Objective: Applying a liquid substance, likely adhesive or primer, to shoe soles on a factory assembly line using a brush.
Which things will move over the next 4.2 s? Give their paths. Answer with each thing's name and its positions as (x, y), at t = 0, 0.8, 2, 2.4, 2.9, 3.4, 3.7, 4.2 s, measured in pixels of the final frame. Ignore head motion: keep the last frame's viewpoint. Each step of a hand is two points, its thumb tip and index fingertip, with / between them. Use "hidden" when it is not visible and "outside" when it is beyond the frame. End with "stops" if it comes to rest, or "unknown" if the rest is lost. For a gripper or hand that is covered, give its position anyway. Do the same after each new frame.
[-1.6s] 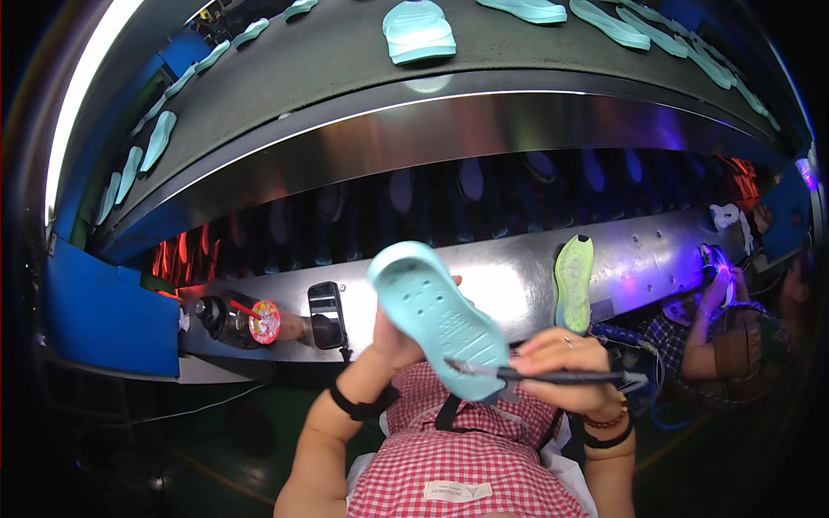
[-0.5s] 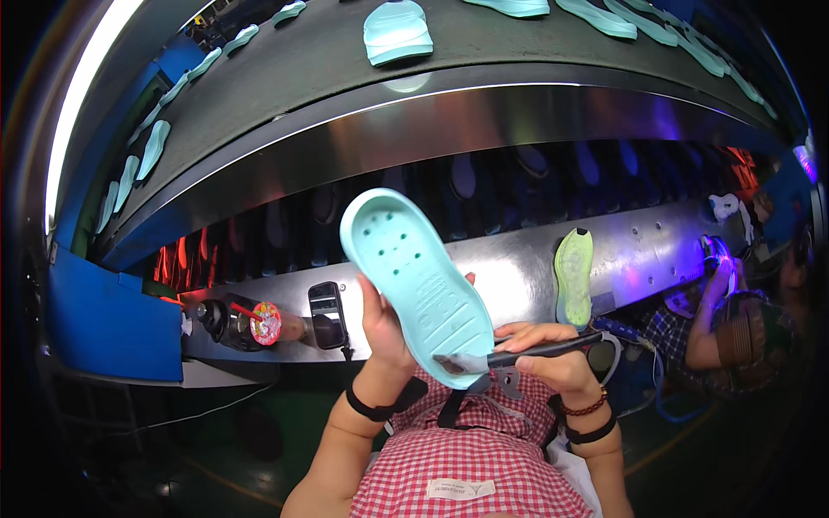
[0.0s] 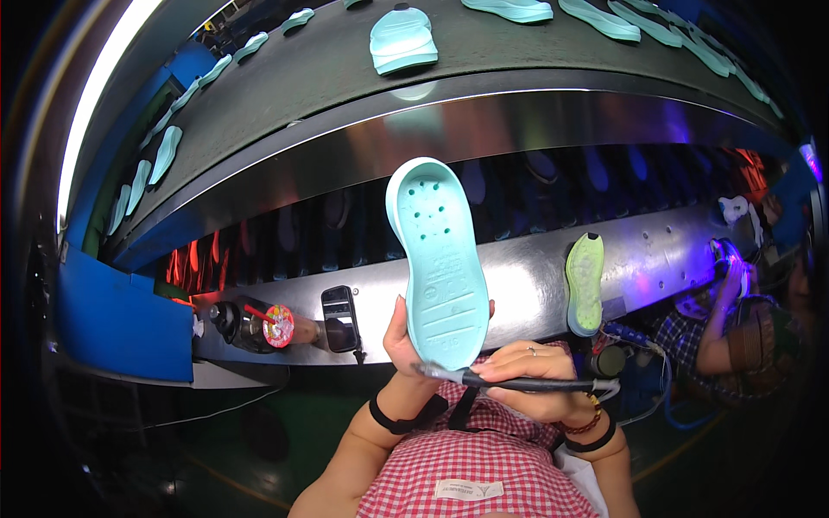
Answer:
black-handled glue brush: (512, 382) (528, 381) (520, 337) (544, 286) (568, 313) (558, 307) (570, 310) (524, 309)
light blue shoe sole: (439, 265) (505, 286) (499, 304) (488, 305) (300, 191) (176, 144) stops
light blue shoe sole: (403, 40) (403, 40) (403, 40) (403, 40) (403, 40) (313, 49) (248, 145) (461, 318)
left hand: (396, 297)/(449, 264) (448, 286)/(493, 288) (458, 305)/(487, 306) (459, 307)/(488, 303) (242, 234)/(290, 194) (364, 69)/(344, 53) (273, 168)/(275, 149) (423, 310)/(474, 293)
right hand: (497, 383)/(491, 369) (516, 397)/(504, 384) (517, 349)/(508, 337) (532, 296)/(532, 280) (621, 304)/(579, 301) (566, 307)/(560, 294) (570, 318)/(573, 301) (527, 316)/(525, 298)

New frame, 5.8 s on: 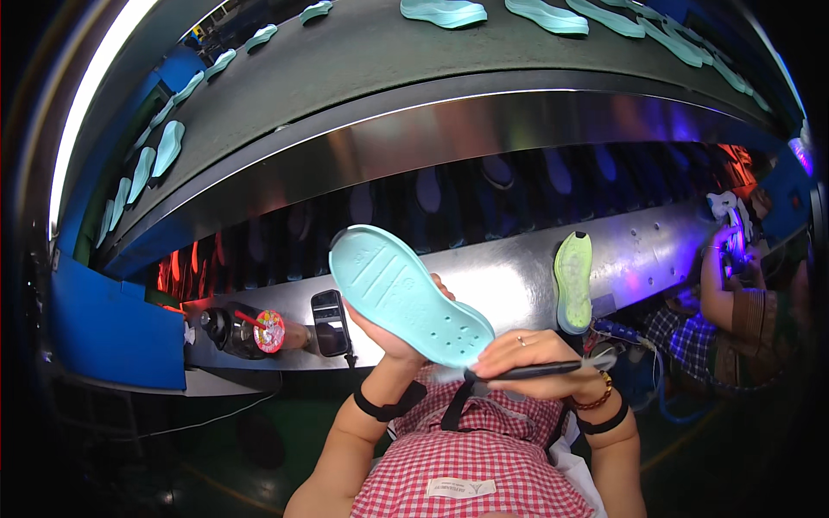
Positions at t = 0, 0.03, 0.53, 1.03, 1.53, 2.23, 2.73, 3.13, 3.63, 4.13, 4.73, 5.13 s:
black-handled glue brush: (512, 373) (511, 371) (518, 353) (515, 347) (547, 359) (519, 330) (490, 367) (501, 366) (511, 361) (510, 331) (500, 374) (514, 364)
light blue shoe sole: (409, 297) (407, 297) (397, 283) (479, 268) (492, 321) (440, 296) (427, 294) (426, 295) (410, 277) (442, 246) (454, 234) (498, 308)
left hand: (345, 298)/(416, 263) (343, 297)/(415, 261) (325, 284)/(407, 243) (416, 295)/(459, 283) (454, 316)/(481, 323) (383, 281)/(446, 267) (385, 282)/(433, 266) (373, 282)/(433, 255) (357, 269)/(417, 237) (400, 279)/(434, 249) (395, 270)/(439, 248) (460, 298)/(488, 296)
right hand: (496, 386)/(483, 375) (498, 377)/(488, 365) (509, 361)/(500, 346) (508, 373)/(497, 356) (540, 376)/(524, 365) (515, 345)/(511, 327) (484, 364)/(479, 353) (484, 366)/(474, 349) (503, 369)/(493, 353) (504, 341)/(496, 327) (494, 380)/(483, 366) (515, 379)/(494, 374)

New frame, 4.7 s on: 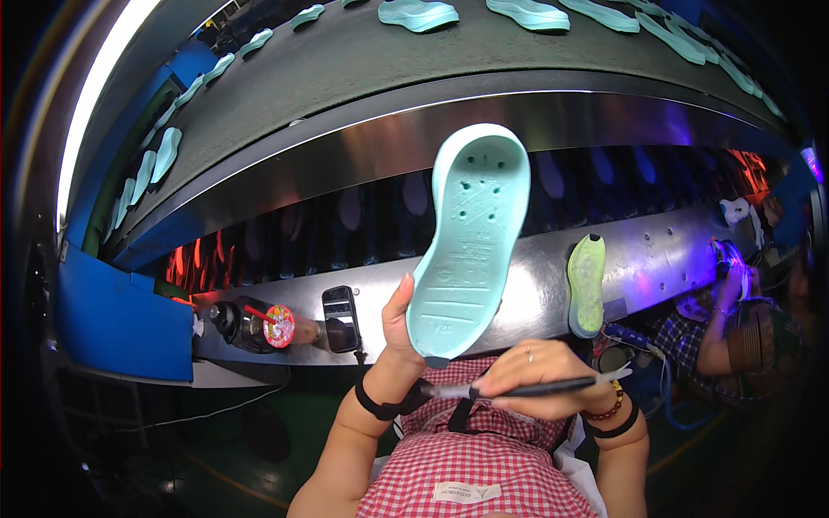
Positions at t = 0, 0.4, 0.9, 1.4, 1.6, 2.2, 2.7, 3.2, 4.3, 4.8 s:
black-handled glue brush: (512, 390) (526, 378) (544, 369) (537, 359) (535, 321) (580, 327) (565, 310) (558, 301) (607, 300) (531, 295)
light blue shoe sole: (469, 242) (511, 320) (488, 338) (477, 312) (483, 305) (382, 250) (185, 127) stops
light blue shoe sole: (418, 14) (418, 14) (418, 14) (418, 14) (418, 14) (418, 14) (418, 14) (358, 14) (400, 232) (491, 329)
left hand: (409, 280)/(453, 256) (474, 310)/(502, 306) (460, 323)/(482, 319) (445, 307)/(472, 302) (448, 302)/(482, 299) (322, 282)/(372, 252) (206, 109)/(220, 106) (465, 54)/(412, 24) (403, 271)/(451, 232) (435, 294)/(505, 293)
right hand: (506, 395)/(495, 382) (525, 393)/(506, 388) (547, 379)/(523, 382) (528, 372)/(514, 356) (529, 328)/(522, 313) (587, 338)/(581, 319) (567, 310)/(560, 298) (566, 300)/(559, 289) (613, 303)/(617, 284) (526, 298)/(523, 285)

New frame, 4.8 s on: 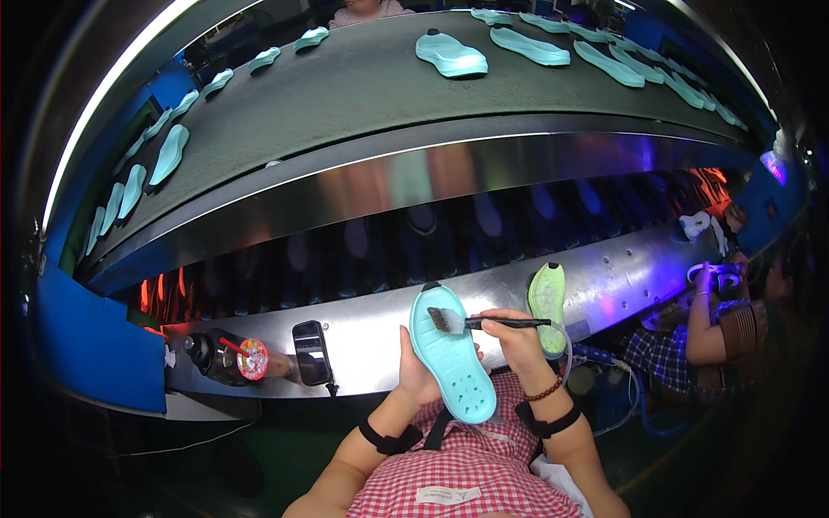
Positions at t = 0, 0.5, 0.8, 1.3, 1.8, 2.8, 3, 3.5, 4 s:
black-handled glue brush: (490, 322) (469, 356) (496, 331) (508, 365) (512, 377) (483, 362) (488, 365) (515, 357) (522, 356)
light blue shoe sole: (452, 354) (433, 333) (448, 350) (429, 336) (390, 316) (405, 332) (413, 335) (444, 326) (435, 322)
left hand: (400, 327)/(465, 323) (395, 318)/(440, 307) (397, 322)/(454, 313) (377, 314)/(446, 302) (325, 321)/(396, 278) (372, 314)/(407, 301) (396, 310)/(422, 302) (448, 300)/(467, 294) (418, 299)/(450, 289)
right hand: (485, 325)/(481, 314) (460, 361)/(456, 347) (481, 348)/(474, 336) (484, 384)/(476, 371) (492, 400)/(484, 387) (470, 370)/(466, 361) (478, 368)/(474, 360) (501, 357)/(495, 351) (510, 361)/(503, 353)

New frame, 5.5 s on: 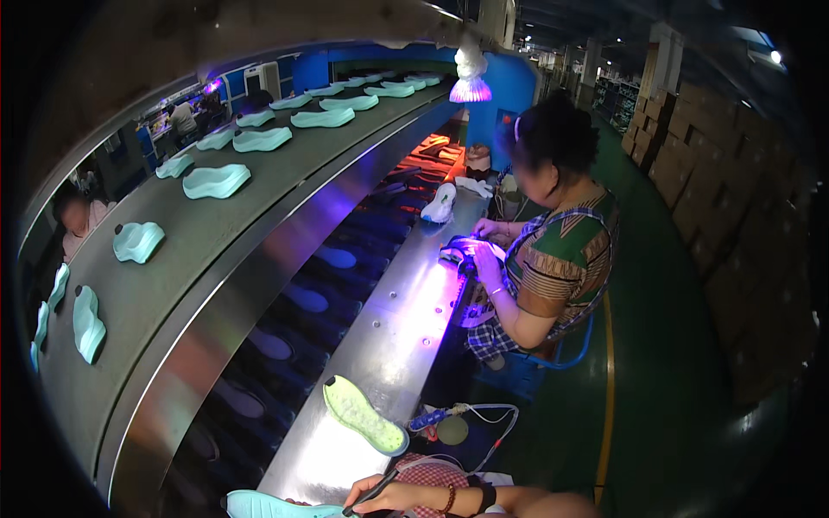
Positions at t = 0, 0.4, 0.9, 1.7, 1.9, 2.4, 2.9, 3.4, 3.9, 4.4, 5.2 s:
black-handled glue brush: (369, 493) (364, 493) (359, 511) outside (359, 517) (357, 504) (342, 493) (341, 509) outside (364, 516) (330, 512)
light blue shoe sole: (285, 508) (288, 512) (266, 474) (322, 495) (317, 496) (297, 509) (309, 506) (294, 510) (267, 511) (257, 503) (255, 476)
left hand: (252, 512)/(259, 481) outside/(249, 499) (259, 513)/(274, 473) (287, 504)/(311, 488) (279, 509)/(305, 494) outside (259, 507)/(295, 474) (245, 516)/(274, 478) outside/(244, 480) outside/(235, 476) outside/(260, 483)
right hand: (357, 509)/(350, 505) (356, 506)/(348, 504) outside outside outside (374, 515)/(354, 516) (341, 506)/(328, 497) outside outside outside outside

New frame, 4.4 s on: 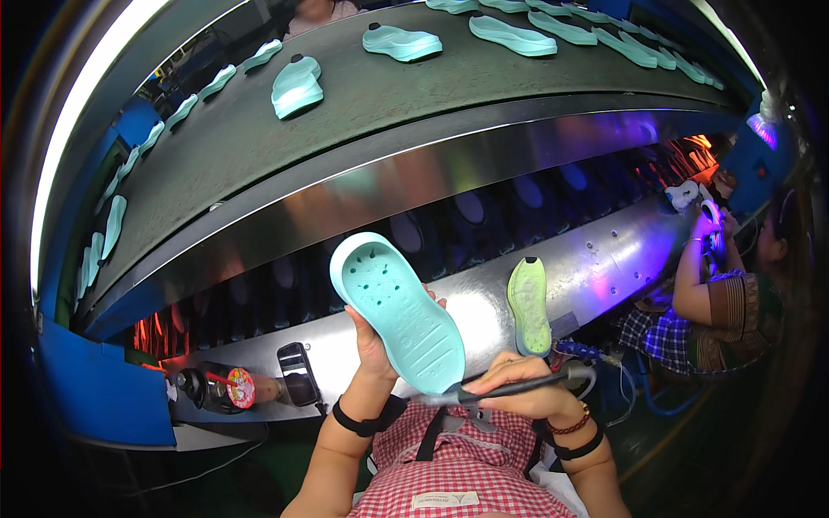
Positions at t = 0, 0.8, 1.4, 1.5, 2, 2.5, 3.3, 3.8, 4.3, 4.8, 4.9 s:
black-handled glue brush: (495, 391) (483, 367) (499, 404) (488, 406) (505, 388) (505, 330) (507, 339) (516, 338) (514, 325) (478, 352) (482, 348)
light blue shoe sole: (399, 313) (427, 289) (468, 356) (465, 362) (449, 356) (451, 333) (121, 214) stops
light blue shoe sole: (297, 85) (297, 85) (297, 85) (297, 85) (297, 85) (297, 85) (297, 85) (255, 129) (305, 340) (430, 355) (441, 356)
left hand: (340, 306)/(410, 276) (377, 324)/(429, 297) (435, 345)/(460, 341) (435, 349)/(460, 347) (424, 349)/(446, 343) (427, 339)/(455, 333) (147, 201)/(171, 182) (259, 152)/(246, 143) (283, 351)/(302, 317) (386, 334)/(432, 324) (391, 333)/(443, 324)
right hand: (484, 397)/(475, 382) (471, 388)/(463, 371) (492, 420)/(474, 415) (494, 416)/(473, 411) (517, 396)/(493, 389) (509, 329)/(506, 317) (514, 338)/(508, 328) (516, 343)/(519, 328) (511, 330)/(509, 314) (472, 361)/(464, 346) (478, 359)/(471, 344)

